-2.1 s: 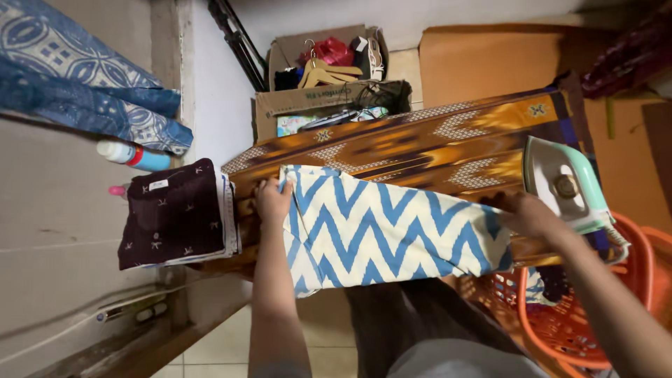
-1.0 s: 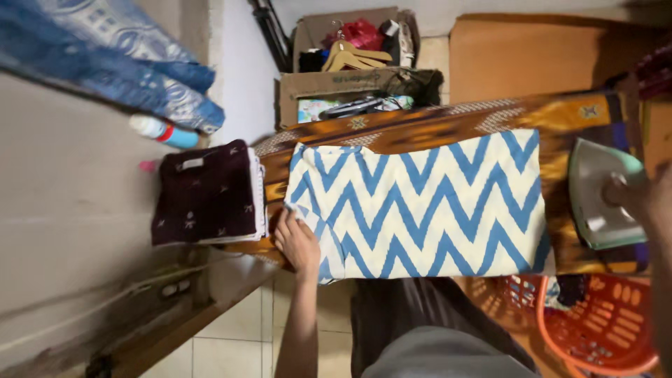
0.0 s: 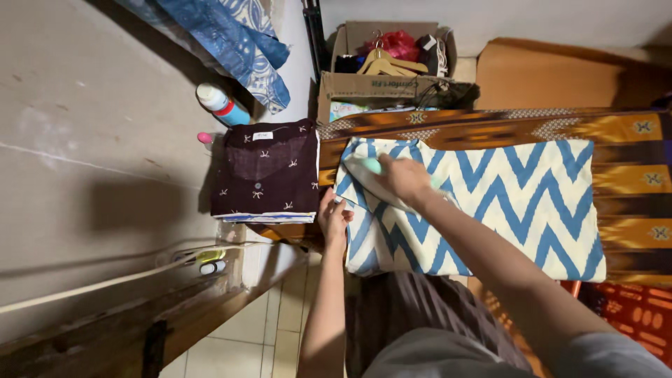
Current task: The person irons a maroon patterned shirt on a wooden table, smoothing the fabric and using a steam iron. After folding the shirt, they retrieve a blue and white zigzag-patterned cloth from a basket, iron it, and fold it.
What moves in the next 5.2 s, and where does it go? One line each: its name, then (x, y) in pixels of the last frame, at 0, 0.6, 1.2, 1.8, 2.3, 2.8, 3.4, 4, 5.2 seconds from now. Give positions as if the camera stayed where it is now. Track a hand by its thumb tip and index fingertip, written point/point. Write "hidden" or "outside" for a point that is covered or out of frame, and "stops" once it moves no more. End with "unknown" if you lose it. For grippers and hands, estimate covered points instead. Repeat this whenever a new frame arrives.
blue and white zigzag garment: (472, 208) (472, 208) (472, 208) (472, 208) (472, 208) (472, 208) (469, 194) (483, 228) (557, 119)
mint green and white iron: (386, 182) (391, 161) (476, 202) (533, 234) (563, 195) (616, 161) outside stops
left hand: (343, 202)/(332, 190) (342, 201)/(330, 188) (418, 198)/(401, 170) (414, 194)/(398, 166) (413, 197)/(398, 167) (414, 196)/(401, 167) (360, 173)/(331, 160) (353, 240)/(352, 237) (358, 143)/(357, 135)
right hand: (376, 178)/(383, 167) (383, 157)/(394, 148) (474, 200)/(487, 193) (534, 230)/(546, 226) (558, 192)/(570, 184) (613, 154)/(629, 147) (618, 153)/(636, 120) (633, 209)/(628, 203) outside

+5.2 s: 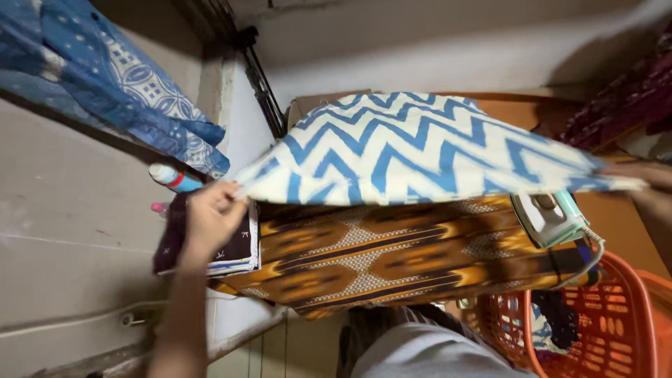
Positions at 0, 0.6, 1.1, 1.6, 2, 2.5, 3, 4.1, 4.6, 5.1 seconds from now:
blue and white zigzag garment: (410, 152) (399, 199) (391, 208) (396, 203) stops
mint green and white iron: (549, 215) (549, 215) (525, 201) (411, 243) (281, 271) (284, 266) (293, 213) (459, 201) (343, 170) (481, 154)
left hand: (245, 198)/(243, 191) (287, 263)/(286, 247) (298, 291)/(303, 287) (309, 291)/(306, 295) (313, 292)/(312, 293) (280, 286)/(275, 282) (307, 280)/(305, 280) (335, 240)/(320, 218) stops
right hand: (595, 198)/(586, 179) (514, 244)/(510, 236) (542, 189)/(563, 173) (436, 224)/(445, 209) (304, 267)/(307, 245) (307, 275)/(306, 255) (314, 217)/(322, 203) (469, 198)/(485, 196) (341, 173)/(355, 167) (480, 148)/(499, 160)

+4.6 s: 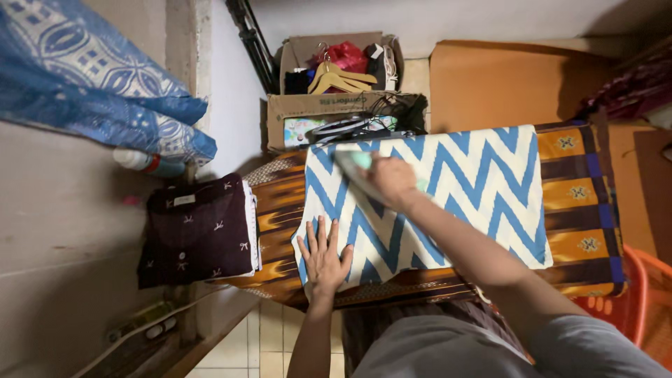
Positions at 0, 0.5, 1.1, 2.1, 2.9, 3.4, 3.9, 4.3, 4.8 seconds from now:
blue and white zigzag garment: (428, 202) (428, 202) (428, 202) (445, 137) (431, 257) (432, 252) (427, 232) (422, 228) (422, 228)
mint green and white iron: (373, 176) (534, 162) (567, 202) (617, 218) (617, 218) (617, 218) (617, 218) (598, 226) (366, 274)
left hand: (350, 246)/(334, 220) (352, 244)/(336, 219) (347, 239)/(333, 216) (254, 133)/(256, 130) (287, 334)/(290, 325) (317, 345)/(315, 345) (312, 276)/(306, 278) (289, 234)/(298, 231) (292, 242)/(286, 233)
right hand: (364, 170)/(379, 162) (529, 147)/(548, 162) (571, 185)/(593, 195) (662, 117)/(646, 121) (620, 326)/(609, 326) (595, 350)/(589, 355) (624, 224)/(659, 217) (594, 196)/(601, 189) (369, 262)/(374, 239)

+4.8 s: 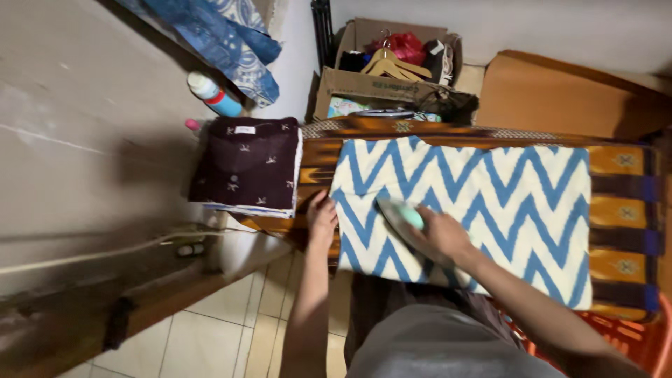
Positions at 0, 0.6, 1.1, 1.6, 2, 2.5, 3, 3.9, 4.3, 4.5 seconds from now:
mint green and white iron: (415, 229) (364, 207) (374, 183) (436, 147) (481, 215) (514, 193) (589, 149) (656, 190) outside outside
left hand: (331, 201)/(325, 192) (347, 211)/(340, 207) (346, 208)/(334, 199) (407, 199)/(388, 171) (408, 202)/(389, 174) (427, 203)/(409, 175) (437, 204)/(422, 176) (372, 222)/(356, 210) (353, 272)/(348, 258) (359, 277)/(353, 266)
right hand: (412, 226)/(418, 208) (366, 213)/(371, 193) (379, 189)/(379, 167) (433, 149)/(444, 138) (473, 225)/(480, 206) (498, 194)/(501, 183) (565, 148)/(578, 138) (630, 178)/(650, 173) (595, 262)/(597, 266) (556, 307)/(563, 292)

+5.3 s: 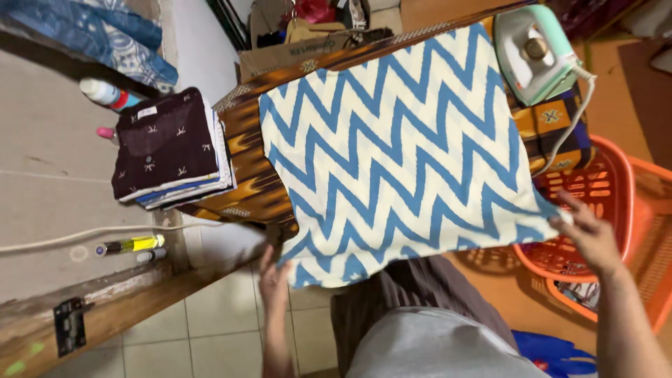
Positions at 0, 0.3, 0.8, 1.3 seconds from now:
blue and white zigzag garment: (397, 158) (388, 125) (386, 121) (387, 65)
left hand: (286, 259)/(286, 255) (271, 180)/(273, 176) (274, 217)/(272, 223) (197, 65)/(194, 69)
right hand: (550, 222)/(551, 222) (512, 129)/(511, 124) (504, 184)/(518, 157) outside

